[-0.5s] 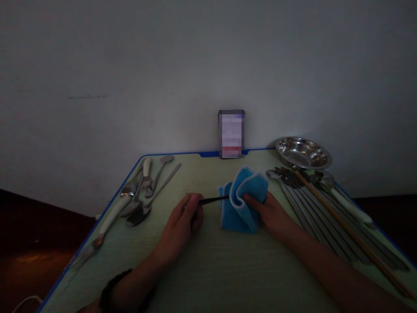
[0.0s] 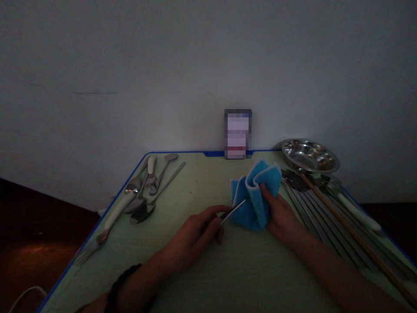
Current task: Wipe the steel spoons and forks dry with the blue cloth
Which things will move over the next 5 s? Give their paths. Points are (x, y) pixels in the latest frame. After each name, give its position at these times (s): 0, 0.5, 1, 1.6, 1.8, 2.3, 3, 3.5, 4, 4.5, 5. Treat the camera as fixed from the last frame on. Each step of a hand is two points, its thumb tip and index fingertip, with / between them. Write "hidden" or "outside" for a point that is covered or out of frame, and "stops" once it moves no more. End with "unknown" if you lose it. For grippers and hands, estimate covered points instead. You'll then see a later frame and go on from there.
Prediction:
blue cloth: (255, 195) (260, 192) (259, 195) (253, 193) (254, 192) (251, 193) (254, 193) (254, 197) (257, 192) (239, 227) (249, 209)
small steel spoon: (234, 210) (236, 200) (232, 198) (234, 213) (234, 213) (231, 211) (238, 211) (234, 214) (234, 204) (218, 183) (219, 189)
left hand: (221, 221)/(231, 212) (215, 210)/(225, 205) (217, 216)/(220, 200) (222, 235)/(232, 223) (222, 232)/(230, 220) (221, 228)/(225, 216) (226, 235)/(227, 226) (225, 229)/(220, 239) (218, 214)/(208, 236) (194, 198)/(195, 221) (197, 201)/(198, 224)
right hand: (261, 184)/(252, 184) (268, 181)/(258, 183) (269, 181)/(260, 181) (256, 188)/(250, 185) (256, 188)/(250, 186) (255, 189)/(249, 188) (259, 185)/(250, 186) (256, 191)/(249, 191) (263, 184)/(267, 201) (244, 206)/(243, 185) (259, 190)/(252, 189)

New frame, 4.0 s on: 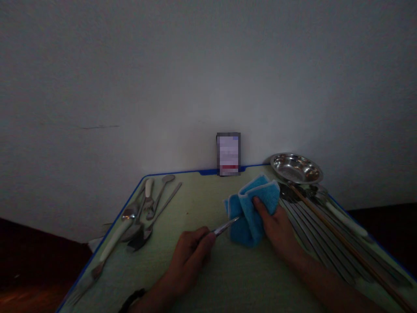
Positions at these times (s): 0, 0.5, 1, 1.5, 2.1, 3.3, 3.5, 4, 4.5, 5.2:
blue cloth: (251, 210) (236, 247) (245, 227) (245, 235) (229, 253) (231, 250) stops
small steel spoon: (229, 223) (212, 204) (214, 210) (220, 216) (238, 222) (278, 218) (281, 217) (280, 211) stops
steel fork with white handle: (104, 256) (104, 256) (104, 256) (104, 256) (104, 256) (104, 256) (104, 256) (104, 256) (104, 256) (90, 266)
left hand: (215, 235)/(206, 260) (191, 221)/(193, 245) (194, 224)/(196, 248) (201, 230)/(199, 256) (217, 248)/(218, 253) (228, 260)/(241, 246) (228, 260)/(241, 246) (228, 260)/(241, 245) (198, 209)/(198, 201) (119, 243)/(125, 233)
right hand: (255, 201)/(260, 217) (238, 225)/(237, 203) (252, 207)/(246, 206) (248, 210)/(244, 209) (241, 228)/(233, 217) (273, 210)/(278, 217) (275, 209)/(279, 216) (275, 201)/(275, 202) (236, 217)/(234, 208) (229, 209)/(231, 200)

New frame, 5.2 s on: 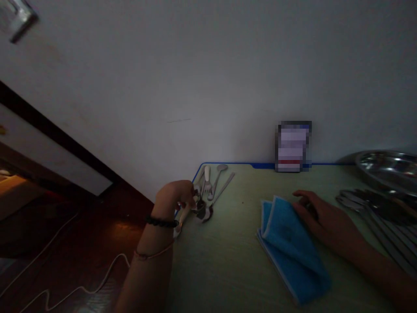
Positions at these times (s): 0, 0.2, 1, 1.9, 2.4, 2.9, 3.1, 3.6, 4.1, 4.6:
blue cloth: (292, 248) (292, 248) (292, 248) (284, 234) (285, 235) (285, 234) (286, 221) (335, 183) (300, 184) (287, 189)
steel fork with white handle: (182, 219) (180, 217) (255, 188) (243, 190) (231, 197) (235, 194) (242, 190) (287, 201) (289, 201) (291, 205)
left hand: (193, 209)/(194, 203) (193, 205)/(192, 206) (258, 179)/(257, 176) (248, 194)/(237, 200) (232, 201)/(216, 208) (237, 202)/(220, 210) (244, 193)/(235, 197) (280, 200)/(286, 208) (287, 206)/(291, 218) (292, 213)/(296, 214)
right hand: (295, 205)/(294, 196) (295, 204)/(293, 196) (295, 206)/(292, 199) (290, 221)/(283, 201) (290, 219)/(283, 201) (291, 219)/(284, 198) (295, 209)/(297, 185) (358, 161)/(368, 170) (325, 181)/(315, 179) (301, 195)/(296, 188)

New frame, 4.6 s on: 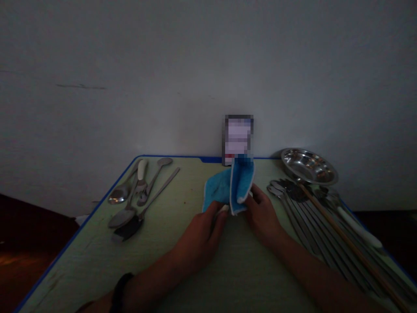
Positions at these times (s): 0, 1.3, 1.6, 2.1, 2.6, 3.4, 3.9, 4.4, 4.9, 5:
blue cloth: (231, 186) (232, 204) (226, 200) (234, 202) (237, 210) (226, 202) stops
steel fork with white handle: (225, 209) (221, 204) (223, 205) (225, 206) (223, 204) (215, 194) (219, 194) (224, 194) stops
left hand: (228, 214)/(233, 214) (226, 211)/(226, 220) (226, 227)/(228, 231) (228, 212)/(229, 225) (226, 209)/(226, 224) (217, 202)/(224, 211) (225, 218)/(228, 224) (222, 211)/(226, 201) (221, 206)/(225, 201) (221, 206)/(226, 200)
right hand: (239, 193)/(237, 185) (235, 206)/(231, 195) (236, 197)/(229, 191) (248, 187)/(241, 198) (245, 198)/(238, 195) (239, 194)/(233, 192) (237, 195)/(232, 192) stops

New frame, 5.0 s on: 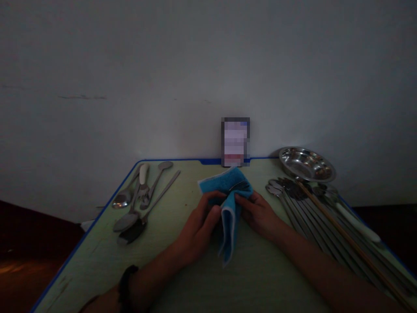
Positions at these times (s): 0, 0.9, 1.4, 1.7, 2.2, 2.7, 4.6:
blue cloth: (227, 205) (234, 210) (241, 209) (244, 209) (251, 208) (233, 194) (242, 192)
steel fork with white handle: (225, 196) (223, 200) (217, 194) (214, 192) (225, 199) (223, 199) (221, 195)
left hand: (220, 206)/(225, 200) (222, 208)/(220, 198) (216, 201)/(215, 194) (213, 202)/(212, 193) (223, 207)/(224, 198) (222, 208)/(223, 198) (218, 207)/(213, 210)

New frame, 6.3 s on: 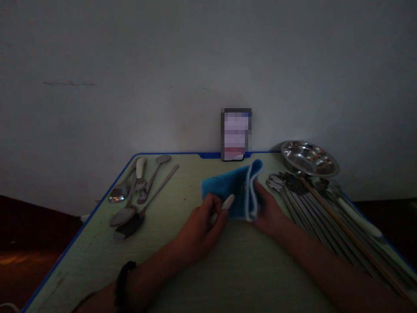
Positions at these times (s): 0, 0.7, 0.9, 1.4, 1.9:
steel fork with white handle: (229, 201) (238, 213) (236, 209) (239, 209) (232, 204)
left hand: (224, 212)/(220, 216) (238, 228)/(226, 232) (237, 222)/(233, 223) (239, 230)/(237, 221) (230, 213)/(225, 232)

